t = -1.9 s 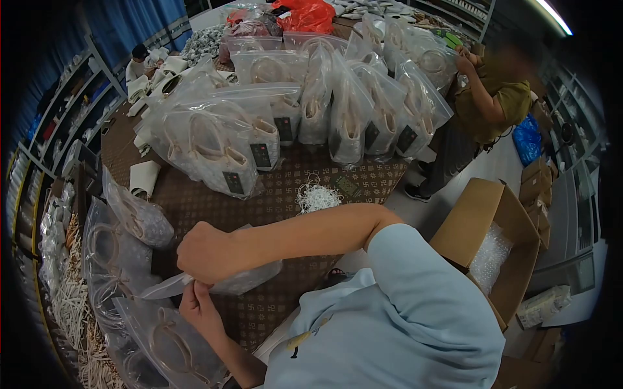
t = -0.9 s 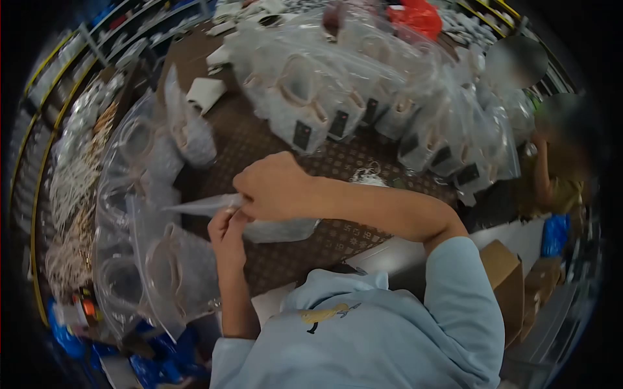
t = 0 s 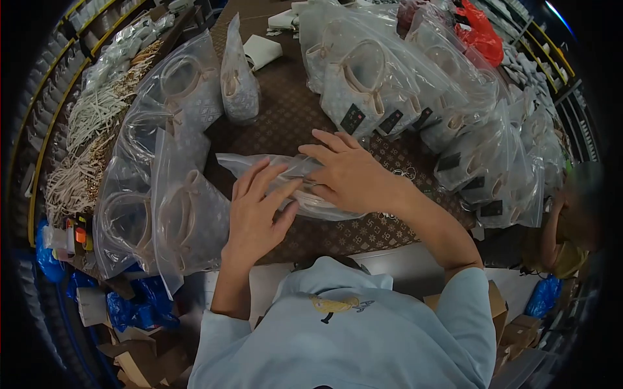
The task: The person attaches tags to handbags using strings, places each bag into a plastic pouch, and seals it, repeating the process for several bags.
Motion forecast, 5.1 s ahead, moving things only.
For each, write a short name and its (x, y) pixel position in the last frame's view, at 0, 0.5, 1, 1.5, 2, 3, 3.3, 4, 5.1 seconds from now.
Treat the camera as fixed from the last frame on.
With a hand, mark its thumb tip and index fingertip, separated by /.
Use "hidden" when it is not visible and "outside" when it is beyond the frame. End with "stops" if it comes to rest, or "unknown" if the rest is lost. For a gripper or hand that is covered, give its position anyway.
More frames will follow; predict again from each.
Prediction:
handbag in clear plastic pouch: (302, 193) (301, 192) (328, 167) (316, 153) (315, 153) (322, 141) (332, 153) stops
dark green hang tag: (432, 202) (432, 202) (432, 202) (432, 202) (432, 202) (432, 202) (432, 202) (397, 214) (379, 226)
left hand: (290, 204)/(294, 186) (285, 210)/(284, 204) (264, 196)/(239, 168) (271, 177)/(251, 152) (298, 131)/(291, 120) (301, 141)/(293, 126) (308, 166)/(303, 139) (383, 223)/(383, 216) (379, 220)/(379, 213)
right hand: (318, 191)/(316, 176) (327, 219)/(329, 189) (340, 122)/(327, 106) (324, 136)/(330, 122) (333, 140)/(319, 122) (378, 185)/(386, 166) (424, 219)/(436, 216) (404, 226)/(406, 225) (454, 161)/(450, 162)

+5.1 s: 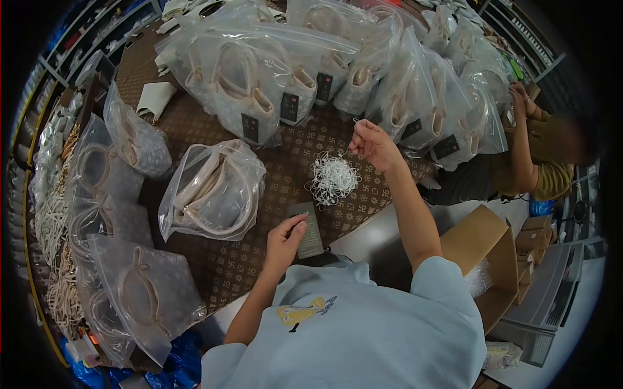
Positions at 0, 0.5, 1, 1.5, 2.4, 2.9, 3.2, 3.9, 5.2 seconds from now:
handbag in clear plastic pouch: (214, 192) (214, 192) (214, 192) (214, 192) (214, 192) (214, 192) (214, 192) (201, 193) (205, 221)
dark green hang tag: (307, 230) (301, 248) (288, 259) (288, 263) (281, 239) (286, 261) (282, 272) hidden hidden
white tag string: (352, 134) (302, 211) (299, 216) (289, 236) (289, 241) (289, 245) (297, 254) (231, 204) hidden
left hand: (304, 224)/(304, 216) (302, 230)/(302, 224) (285, 236)/(285, 236) (285, 236)/(286, 238) (283, 240)/(274, 214) (282, 243)/(291, 231) (274, 239)/(281, 236) (241, 219)/(234, 208) (247, 239)/(245, 226)
right hand: (363, 124)/(360, 127) (304, 196)/(302, 196) (312, 211)/(317, 179) (297, 241)/(299, 236) (286, 221)/(291, 217) (296, 239)/(296, 239) (286, 245)/(285, 242) (237, 203)/(238, 201) (227, 201)/(226, 201)

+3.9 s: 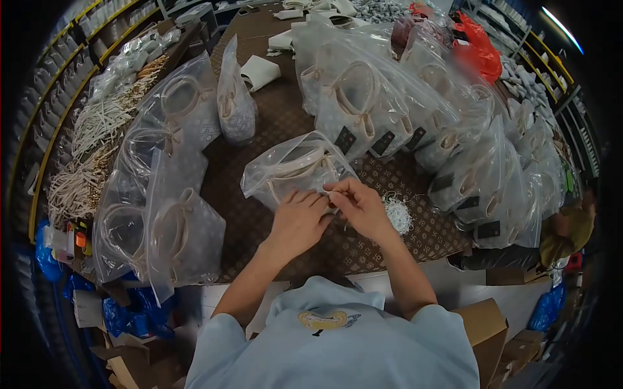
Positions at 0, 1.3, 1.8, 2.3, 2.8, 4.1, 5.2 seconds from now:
handbag in clear plastic pouch: (300, 173) (282, 199) (282, 199) (286, 199) (287, 196) (290, 194) (282, 196)
dark green hang tag: hidden hidden hidden (334, 212) hidden hidden (330, 235)
white tag string: (326, 194) hidden hidden hidden (301, 201) hidden (321, 209)
left hand: (328, 211)/(326, 199) (316, 232)/(322, 219) (303, 196)/(304, 189) (297, 190)/(293, 184) (295, 207)/(291, 204) (339, 215)/(335, 214) (317, 218)/(312, 208)
right hand: (334, 196)/(334, 195) (313, 191)/(311, 191) (311, 197)/(308, 197) (339, 202)/(336, 197) (324, 208)/(308, 191) (327, 196)/(325, 197) (329, 205)/(330, 202)

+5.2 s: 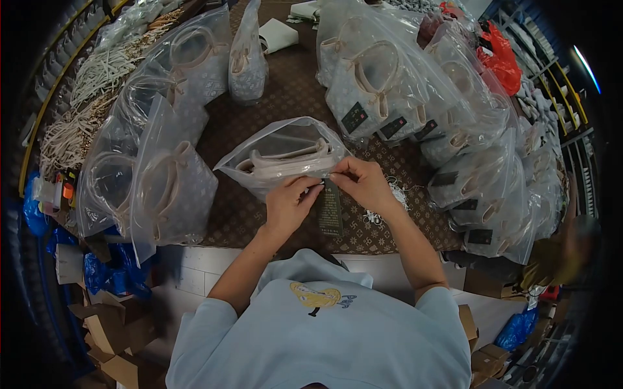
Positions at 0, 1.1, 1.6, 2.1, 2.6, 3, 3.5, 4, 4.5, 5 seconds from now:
handbag in clear plastic pouch: (285, 160) (286, 158) (282, 155) (293, 169) (300, 166) (300, 156) (300, 160) (301, 161) (287, 152) (296, 158)
dark green hang tag: (331, 209) (326, 179) (319, 174) hidden hidden hidden (327, 188) stops
left hand: (319, 189)/(316, 178) (312, 180)/(317, 177) (284, 182)/(288, 167) (293, 221)/(299, 214) (298, 207)/(301, 202) (283, 194)/(281, 189) (243, 156)/(241, 142) (221, 149)/(218, 141) (370, 140)/(378, 110) (371, 132)/(368, 128)
right hand: (334, 178)/(336, 175) (332, 187)/(325, 169) (341, 160)/(337, 148) (336, 171)/(332, 165) (354, 174)/(344, 160) (372, 168)/(370, 137) (383, 138)/(387, 130) (387, 131)/(388, 125) (391, 136)/(394, 133) (397, 138)/(401, 133)

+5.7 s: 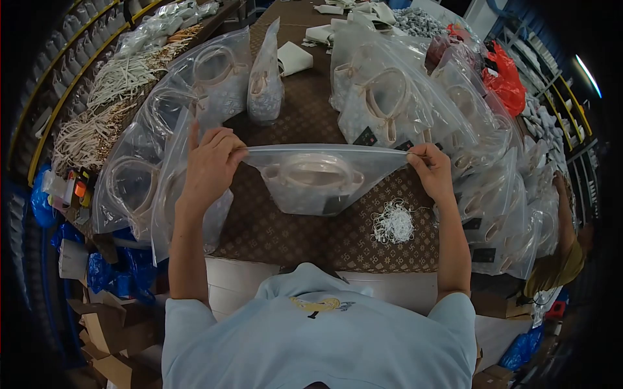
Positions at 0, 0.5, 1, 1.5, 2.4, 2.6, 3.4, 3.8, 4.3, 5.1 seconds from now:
handbag in clear plastic pouch: (316, 180) (333, 174) (404, 211) (485, 276) (504, 220) (498, 225) stops
handbag in clear plastic pouch: (190, 199) (190, 199) (190, 199) (190, 199) (190, 199) (190, 199) (190, 199) (190, 199) (204, 176) (342, 171)
dark green hang tag: (334, 204) (341, 202) (384, 253) (444, 272) hidden hidden hidden hidden hidden hidden
left hand: (242, 153)/(239, 150) (234, 169)/(221, 147) (284, 175)/(286, 161) (306, 224)/(308, 213) (306, 224)/(307, 213) (306, 224)/(307, 212) (306, 233)/(304, 223) (146, 215)/(101, 217) (188, 136)/(187, 137) (338, 106)/(344, 111)
right hand: (409, 156)/(412, 154) (386, 190)/(403, 147) (401, 244)/(411, 232) (454, 292)/(457, 294) (466, 213)/(483, 228) (475, 250)/(482, 260) (473, 253)/(479, 257) (407, 209)/(407, 202) (328, 215)/(324, 207) (357, 155)/(361, 160)

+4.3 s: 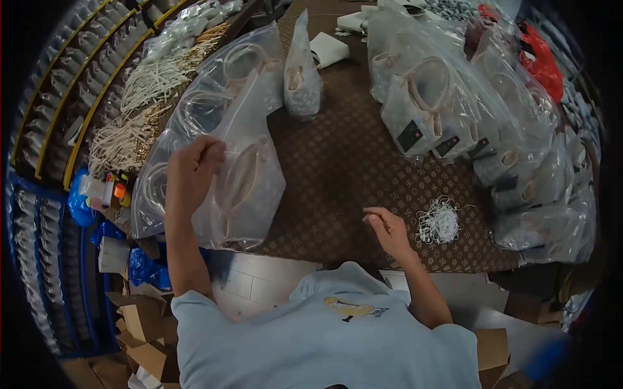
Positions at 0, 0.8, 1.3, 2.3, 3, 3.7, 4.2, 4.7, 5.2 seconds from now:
handbag in clear plastic pouch: (243, 180) (386, 172) (379, 180) (372, 169) (370, 167) (376, 175) (371, 172) stops
left hand: (221, 146)/(221, 146) (380, 107)/(387, 111) (384, 144)/(374, 165) (367, 185)/(366, 173) (373, 198)/(364, 182) (396, 189)/(391, 185) (353, 206)/(352, 193) (330, 253)/(328, 235) (309, 255)/(306, 245)
right hand: (373, 217)/(369, 209) (403, 160)/(407, 164) (371, 170)/(381, 171) (393, 185)/(394, 159) (389, 199)/(393, 177) (433, 229)/(436, 222) (461, 203)/(462, 215) (432, 221)/(445, 214) (429, 221)/(443, 210)

